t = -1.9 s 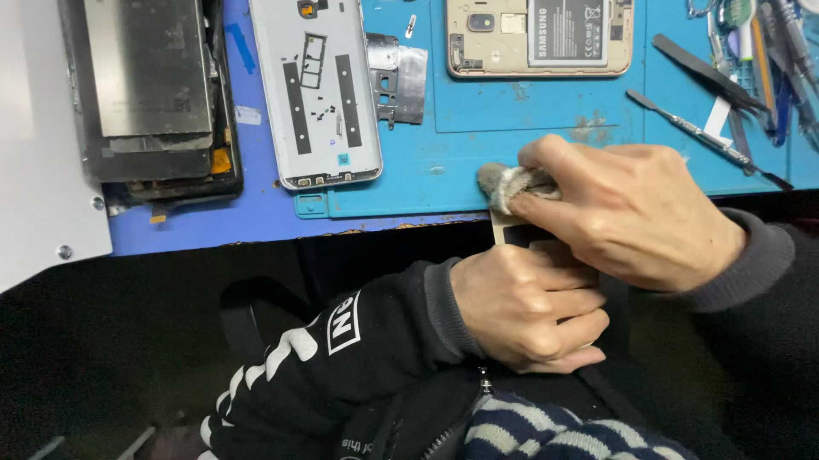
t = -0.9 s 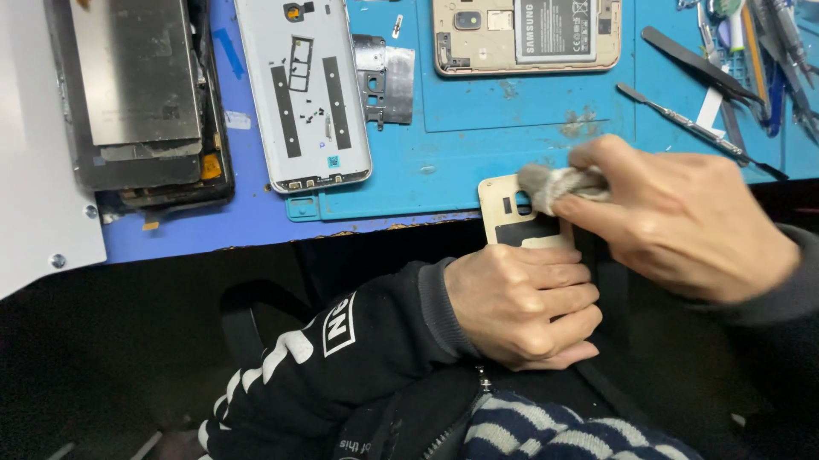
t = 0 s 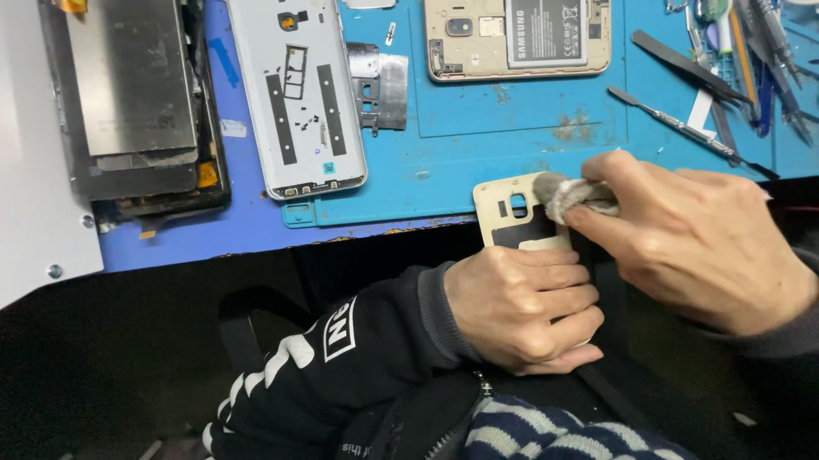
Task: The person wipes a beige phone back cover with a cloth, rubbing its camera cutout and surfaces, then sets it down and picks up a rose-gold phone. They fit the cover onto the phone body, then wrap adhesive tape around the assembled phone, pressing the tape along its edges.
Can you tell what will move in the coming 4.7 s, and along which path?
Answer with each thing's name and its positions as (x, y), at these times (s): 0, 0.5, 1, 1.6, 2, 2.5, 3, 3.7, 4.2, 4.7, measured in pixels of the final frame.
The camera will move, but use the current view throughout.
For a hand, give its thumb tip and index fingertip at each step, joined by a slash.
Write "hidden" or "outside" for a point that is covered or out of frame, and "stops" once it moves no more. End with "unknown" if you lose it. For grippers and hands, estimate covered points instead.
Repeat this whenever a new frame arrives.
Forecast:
beige phone back cover: (525, 236) (525, 236) (535, 239) (543, 253) (531, 243) (515, 231) (522, 233) (512, 216) (510, 203) (510, 208)
dirty white-grey cloth: (566, 195) (581, 204) (564, 178) (483, 157) (529, 189) (534, 193) (622, 241) (487, 171) (599, 197) (519, 182)
left hand: (594, 348)/(582, 313) (595, 335)/(581, 305) (609, 348)/(630, 304) (512, 261)/(514, 225) (504, 257)/(512, 213) (507, 258)/(519, 214) (502, 252)/(490, 251) (487, 248)/(499, 214) stops
right hand: (605, 221)/(576, 203) (641, 249)/(597, 211) (596, 205)/(574, 188) (514, 181)/(497, 165) (564, 211)/(538, 193) (592, 216)/(547, 196) (689, 267)/(623, 249) (525, 193)/(493, 173) (664, 234)/(590, 201) (557, 201)/(527, 181)

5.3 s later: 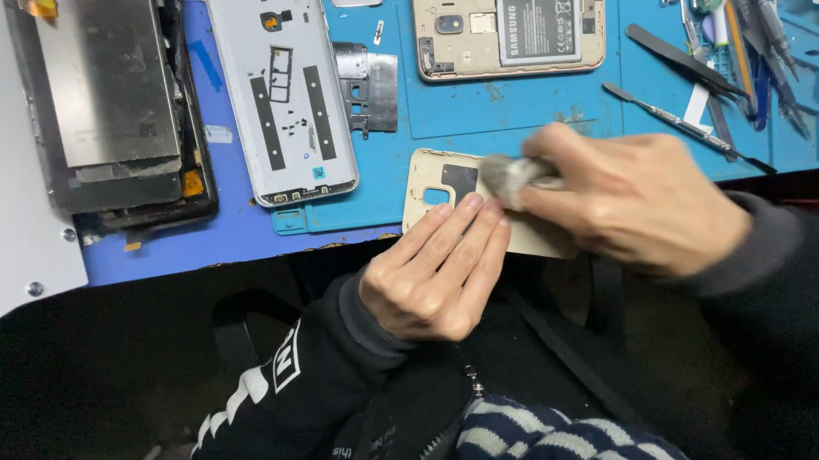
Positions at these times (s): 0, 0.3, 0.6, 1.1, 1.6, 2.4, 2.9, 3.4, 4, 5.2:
beige phone back cover: (507, 212) (499, 200) (484, 200) (477, 226) (423, 199) (417, 198) (419, 192) (425, 182) (428, 185) (418, 194)
dirty white-grey cloth: (512, 178) (577, 188) (574, 183) (486, 188) (453, 178) (471, 189) (482, 202) (469, 203) (470, 191) (479, 180)
left hand: (482, 248)/(498, 215) (479, 246)/(492, 215) (441, 251)/(460, 234) (438, 252)/(457, 234) (436, 250)/(454, 235) (434, 259)/(449, 241) (434, 263)/(449, 245) (434, 259)/(450, 244) (429, 271)/(437, 245) (429, 271)/(436, 250)
right hand: (550, 197)/(523, 183) (615, 208)/(576, 197) (620, 203)/(588, 195) (527, 215)/(501, 193) (479, 221)/(470, 192) (504, 228)/(483, 200) (511, 238)/(491, 212) (506, 233)/(481, 212) (475, 228)/(455, 200) (541, 195)/(487, 179)

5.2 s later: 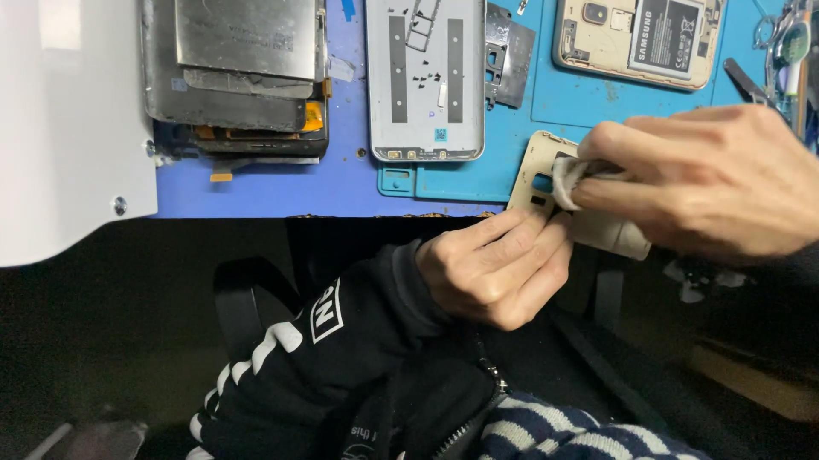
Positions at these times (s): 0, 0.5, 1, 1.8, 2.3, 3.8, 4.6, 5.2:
beige phone back cover: (545, 176) (556, 174) (543, 173) (570, 166) (568, 169) (559, 154) (660, 268) (631, 266)
dirty white-grey cloth: (568, 179) (593, 186) (585, 190) (579, 197) (581, 201) (568, 192) (699, 213) (633, 219)
left hand: (537, 256)/(555, 235) (537, 253)/(555, 231) (539, 250)/(558, 231) (538, 254)/(557, 230) (538, 249)/(556, 229) (543, 244)/(566, 231) (620, 271)/(636, 266) (580, 257)/(591, 267)
right hand: (633, 203)/(578, 179) (618, 206)/(601, 188) (615, 215)/(602, 170) (609, 232)/(569, 200) (618, 247)/(569, 209) (595, 229)/(580, 205) (673, 242)/(673, 209) (670, 248)/(646, 222)

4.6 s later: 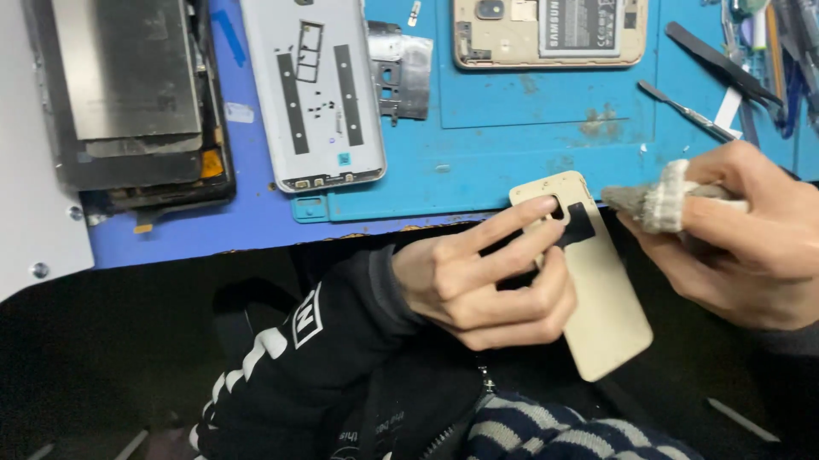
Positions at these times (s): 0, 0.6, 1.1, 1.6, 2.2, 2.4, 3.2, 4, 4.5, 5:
beige phone back cover: (586, 276) (568, 272) (563, 272) (559, 272) (558, 273) (560, 274) (555, 273) (556, 271) (556, 271) (579, 286)
dirty white-grey cloth: (660, 202) (591, 213) (604, 208) (584, 207) (588, 211) (584, 211) (577, 206) (590, 193) (575, 196) (535, 181)
left hand: (549, 280)/(561, 275) (519, 264)/(526, 275) (518, 270)/(525, 269) (515, 270)/(530, 271) (516, 269)/(529, 270) (516, 265)/(528, 268) (511, 271)/(526, 270) (511, 265)/(535, 263) (513, 265)/(534, 259) (538, 286)/(552, 266)
right hand: (637, 234)/(631, 199) (632, 241)/(602, 216) (657, 240)/(618, 214) (612, 224)/(597, 209) (620, 235)/(614, 222) (621, 233)/(612, 225) (602, 235)/(590, 217) (641, 219)/(602, 201) (622, 229)/(587, 209) (576, 221)/(560, 198)

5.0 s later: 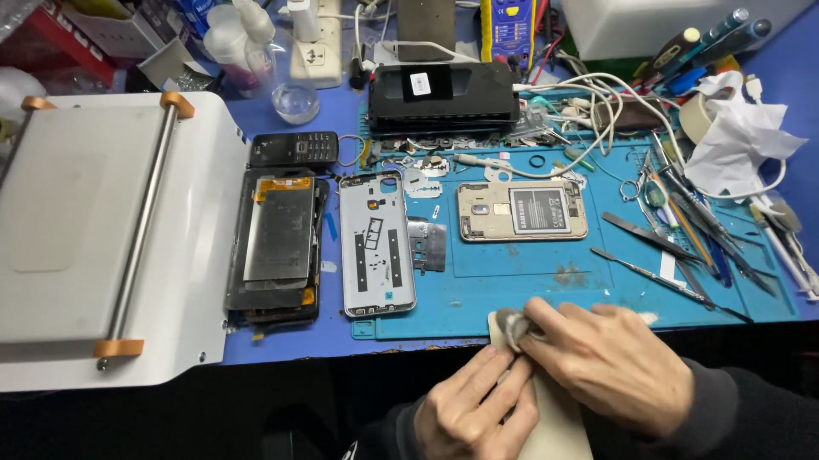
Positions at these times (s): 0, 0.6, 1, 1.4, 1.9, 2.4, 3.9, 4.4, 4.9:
beige phone back cover: (548, 399) (543, 394) (556, 398) (562, 327) (539, 334) (527, 335) (538, 338) (538, 336) (537, 320)
dirty white-grey cloth: (514, 327) (525, 334) (614, 341) (634, 358) (623, 345) (543, 323) (598, 334) (702, 350) (642, 396)
left hand: (520, 401)/(524, 383) (519, 390)/(512, 388) (534, 374)/(533, 369) (564, 376)/(582, 350) (549, 374)/(559, 359) (541, 376)/(560, 362) (541, 384)/(556, 365) (544, 373)/(561, 351) (504, 350)/(503, 340)
right hand: (550, 355)/(534, 338) (566, 361)/(531, 335) (645, 364)/(627, 345) (650, 364)/(635, 354) (654, 371)/(636, 348) (577, 349)/(558, 330) (658, 360)/(599, 340) (713, 378)/(704, 374) (649, 409)/(654, 391)

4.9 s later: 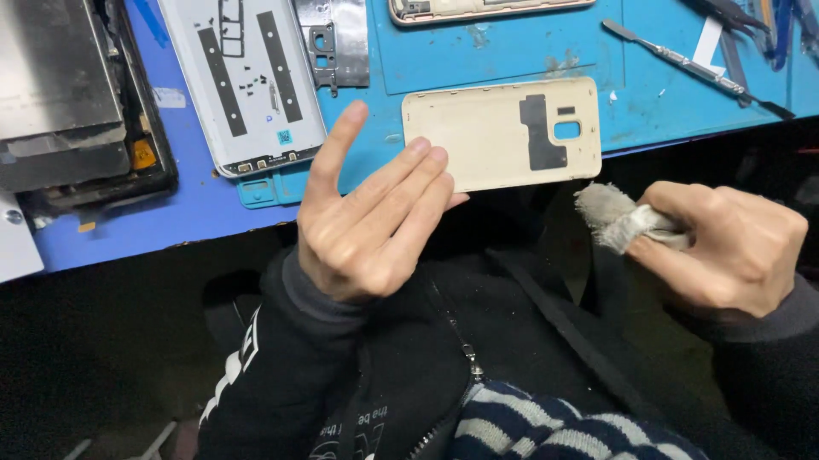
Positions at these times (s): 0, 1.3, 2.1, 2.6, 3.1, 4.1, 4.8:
beige phone back cover: (502, 135) (487, 139) (483, 138) (472, 157) (537, 236) (521, 164) (513, 163)
dirty white-grey cloth: (621, 221) (661, 186) (496, 201) (569, 203) (638, 221) (622, 176) (607, 133)
left hand: (449, 185)/(448, 170) (452, 222)/(426, 118) (376, 172)/(392, 111) (387, 184)/(400, 125) (449, 247)/(460, 209) (542, 203)/(574, 153) (538, 207)/(564, 155)
right hand: (625, 235)/(638, 215) (676, 222)/(678, 195) (566, 235)/(501, 206) (620, 246)/(571, 224) (609, 261)/(618, 227) (634, 209)/(609, 178) (632, 166)/(604, 141)

